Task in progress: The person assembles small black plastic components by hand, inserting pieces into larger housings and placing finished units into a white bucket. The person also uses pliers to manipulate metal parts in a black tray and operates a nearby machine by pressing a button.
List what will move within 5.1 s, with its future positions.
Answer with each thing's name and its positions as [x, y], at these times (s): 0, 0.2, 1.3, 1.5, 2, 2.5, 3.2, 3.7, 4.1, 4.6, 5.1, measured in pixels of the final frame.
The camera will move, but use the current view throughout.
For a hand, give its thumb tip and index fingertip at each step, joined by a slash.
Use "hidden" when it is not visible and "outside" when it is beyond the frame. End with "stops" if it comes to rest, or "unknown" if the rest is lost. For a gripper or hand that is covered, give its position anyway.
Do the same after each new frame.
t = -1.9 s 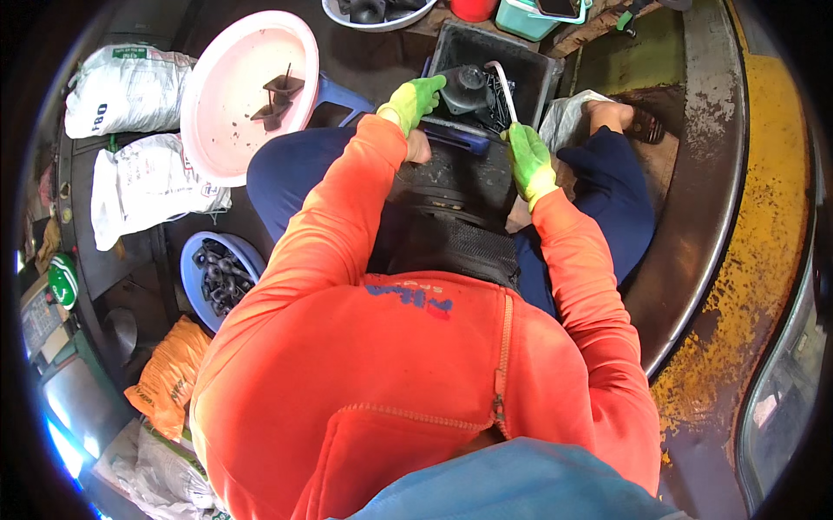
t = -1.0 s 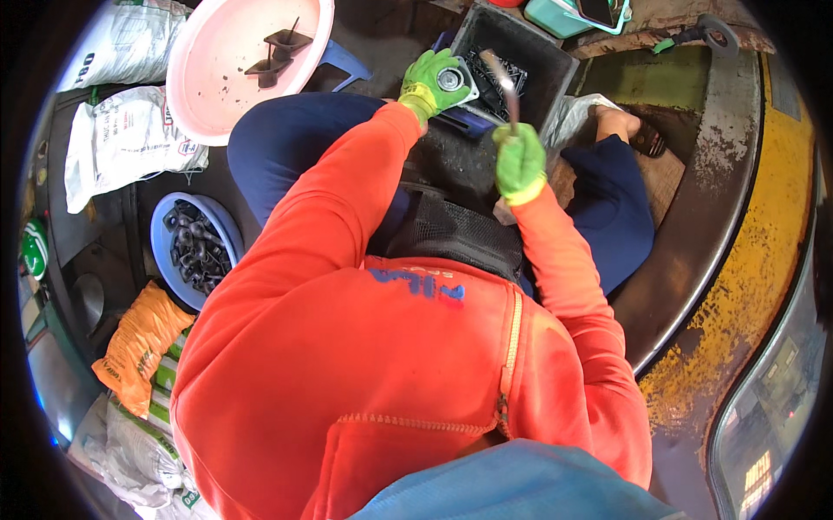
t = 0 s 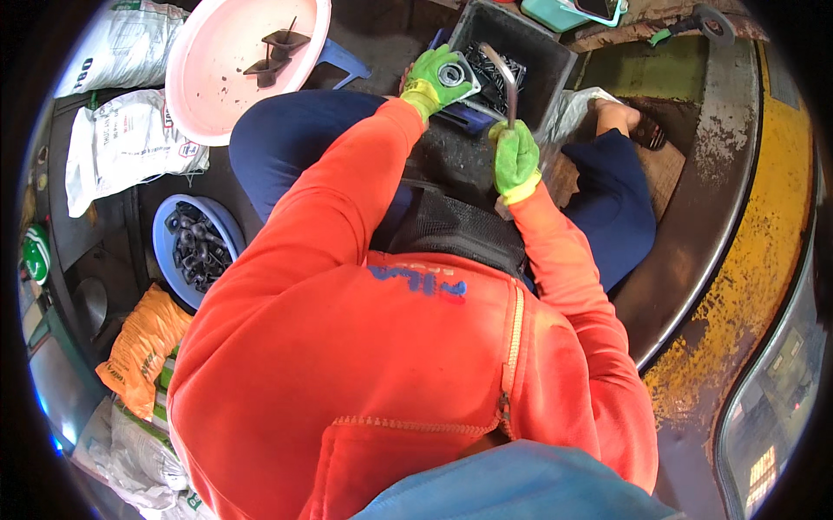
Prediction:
bent metal rod: [509, 84] [469, 94] [483, 91] [482, 85] [468, 95] [470, 105] [556, 99] [599, 102] [549, 93] [475, 96] [474, 103]
black plastic flanged housing: [454, 75] [455, 75] [454, 76] [453, 77] [452, 75] [453, 77] outside hidden hidden hidden hidden
black plastic flanged housing: hidden hidden hidden hidden hidden hidden outside [465, 31] [484, 59] [447, 77] [456, 77]
left hand: [468, 92]/[458, 62] [466, 90]/[455, 61] [466, 93]/[459, 60] [465, 94]/[458, 58] [463, 92]/[455, 56] [464, 94]/[455, 59] outside [470, 105]/[473, 95] [478, 54]/[468, 59] [435, 90]/[434, 54] [469, 90]/[459, 64]
right hand: [498, 129]/[491, 125] [481, 121]/[482, 129] [491, 122]/[492, 130] [490, 121]/[491, 127] [482, 120]/[485, 126] [481, 127]/[485, 137] [565, 149]/[551, 160] [592, 140]/[577, 154] [551, 132]/[541, 137] [487, 124]/[492, 131] [476, 131]/[484, 134]

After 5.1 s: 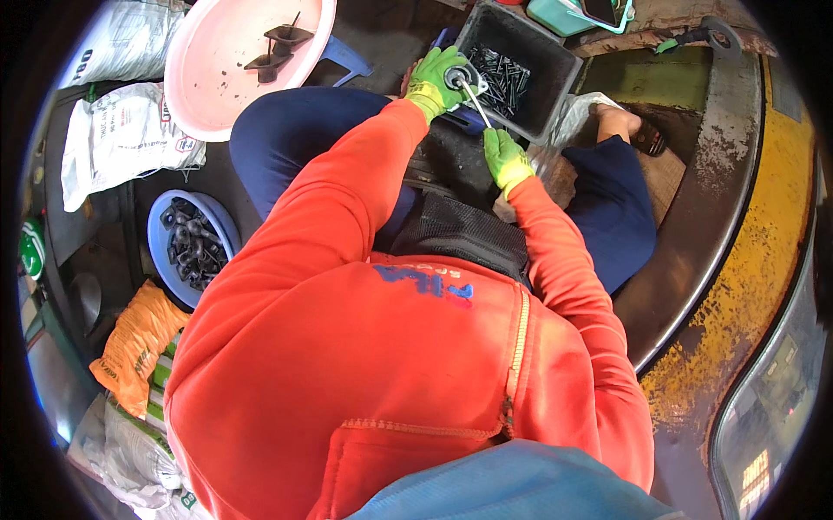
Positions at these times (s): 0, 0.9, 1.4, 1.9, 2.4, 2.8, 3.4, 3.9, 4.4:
bent metal rod: [478, 105] [520, 84] [480, 104] [507, 94] [488, 93] [480, 105] [473, 111] [572, 97] [529, 98]
black plastic flanged housing: [459, 78] [460, 77] [462, 80] [461, 80] [459, 79] [461, 80] [462, 82] outside hidden
left hand: [472, 92]/[463, 65] [473, 94]/[464, 62] [474, 97]/[465, 65] [472, 97]/[463, 62] [473, 98]/[463, 62] [471, 97]/[463, 62] [470, 100]/[463, 65] outside outside
right hand: [479, 133]/[486, 136] [489, 129]/[486, 130] [493, 135]/[493, 140] [479, 136]/[476, 128] [486, 132]/[484, 137] [484, 132]/[479, 149] [477, 133]/[470, 157] [553, 137]/[542, 160] [525, 122]/[527, 126]

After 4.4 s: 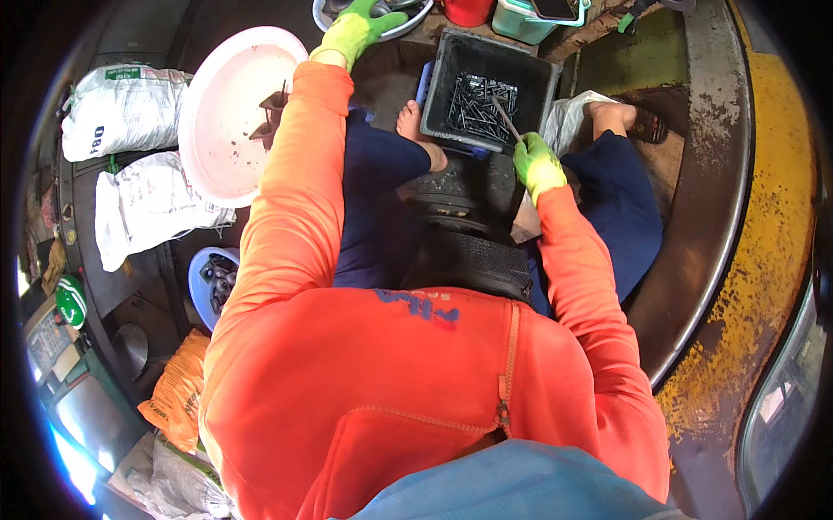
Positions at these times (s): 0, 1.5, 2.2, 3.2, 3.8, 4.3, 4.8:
round white plastic basket: [377, 13] [377, 13] [377, 13] [378, 1] outside [471, 94] [488, 81]
left hand: [400, 21]/outside [480, 144]/[484, 114] [473, 142]/[483, 117] [375, 40]/[368, 37] [343, 47]/[324, 38] [417, 134]/[415, 128] [435, 127]/[438, 107]
right hand: [514, 142]/[519, 144] outside outside [568, 182]/[573, 161] [540, 176]/[543, 160] [524, 175]/[529, 164] [683, 402]/[707, 395]

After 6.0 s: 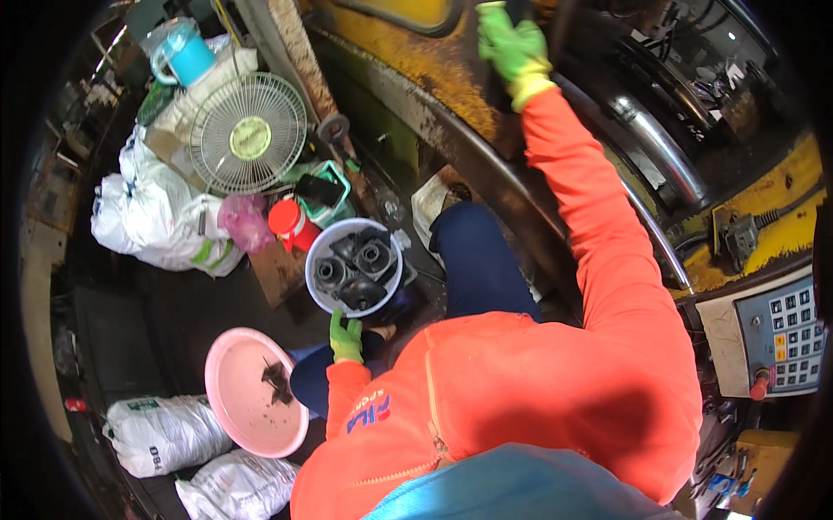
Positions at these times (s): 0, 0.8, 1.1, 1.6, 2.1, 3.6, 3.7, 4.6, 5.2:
yellow sliding machine door with window: [410, 16] outside outside outside outside outside outside outside outside
black molded part with square flange: hidden hidden hidden hidden outside [276, 421] stops
left hand: [338, 312]/[339, 307] [319, 305]/[308, 303] [333, 267]/[326, 259] [337, 251]/[337, 241] [378, 169]/[401, 151] [352, 316]/[343, 298] [374, 310]/[366, 292] [394, 329]/[392, 322] [393, 332]/[390, 335]
right hand: [482, 9]/[486, 29] [661, 20]/[663, 26] [662, 14]/[669, 18] [671, 27]/[670, 28] outside [415, 43]/[434, 23] [413, 40]/[439, 17] [471, 63]/[500, 49] [596, 88]/[637, 82]

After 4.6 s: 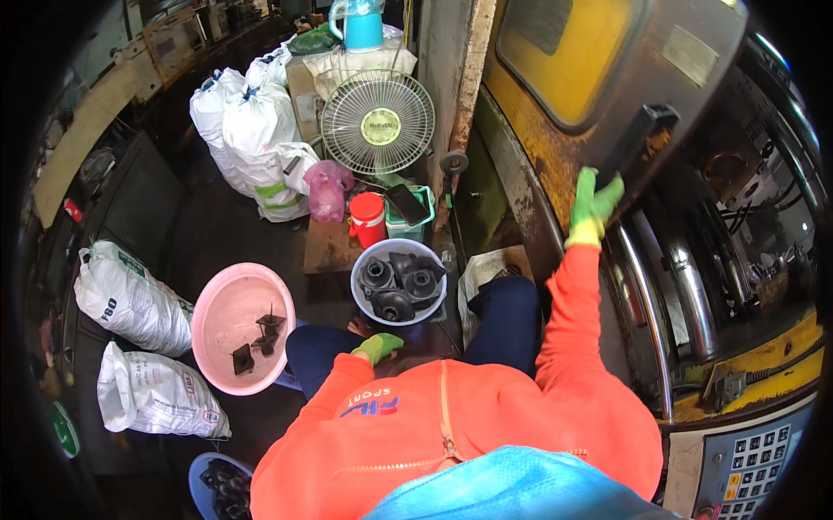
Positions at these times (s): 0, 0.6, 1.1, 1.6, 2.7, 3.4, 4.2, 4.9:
yellow sliding machine door with window: [573, 52] [657, 112] [686, 140] [642, 217] stops
left hand: [398, 352]/[400, 346] [396, 354]/[391, 355] [393, 342]/[396, 351] [384, 347]/[385, 346] [383, 351]/[383, 343] [388, 349]/[388, 343] [389, 352]/[390, 347] [396, 346]/[405, 339]
right hand: [586, 171]/[611, 170] [666, 229]/[696, 235] [690, 299]/[720, 297] [685, 302]/[713, 298] [688, 305]/[715, 300] [676, 305]/[708, 300] [684, 303]/[716, 301] [468, 194]/[470, 191]

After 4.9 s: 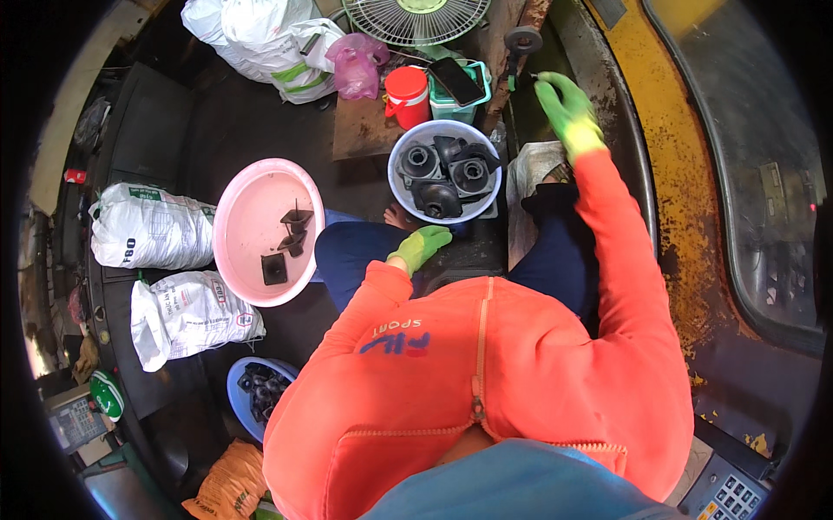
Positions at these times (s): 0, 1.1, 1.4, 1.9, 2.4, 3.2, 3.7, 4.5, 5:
black plastic flanged housing: [471, 173] [471, 173] [471, 173] [479, 208] [516, 231] [509, 250] [517, 233] [510, 240] [512, 217]
green-handled trimming knife: [512, 81] [493, 212] [504, 230] [518, 262] hidden hidden [505, 281] stops
left hand: [436, 245]/[447, 236] [447, 206]/[430, 183] [455, 197]/[439, 176] [503, 228]/[489, 183] [531, 252]/[525, 209] [497, 295]/[543, 264] [533, 264]/[536, 223] [521, 277]/[536, 238] [532, 247]/[530, 203]
right hand: [540, 83]/[541, 78] [496, 205]/[487, 202] [497, 209]/[494, 202] [529, 200]/[505, 214] [491, 234]/[489, 199] [481, 278]/[470, 226] [490, 257]/[489, 220] [489, 294]/[476, 236] [519, 245]/[504, 191]

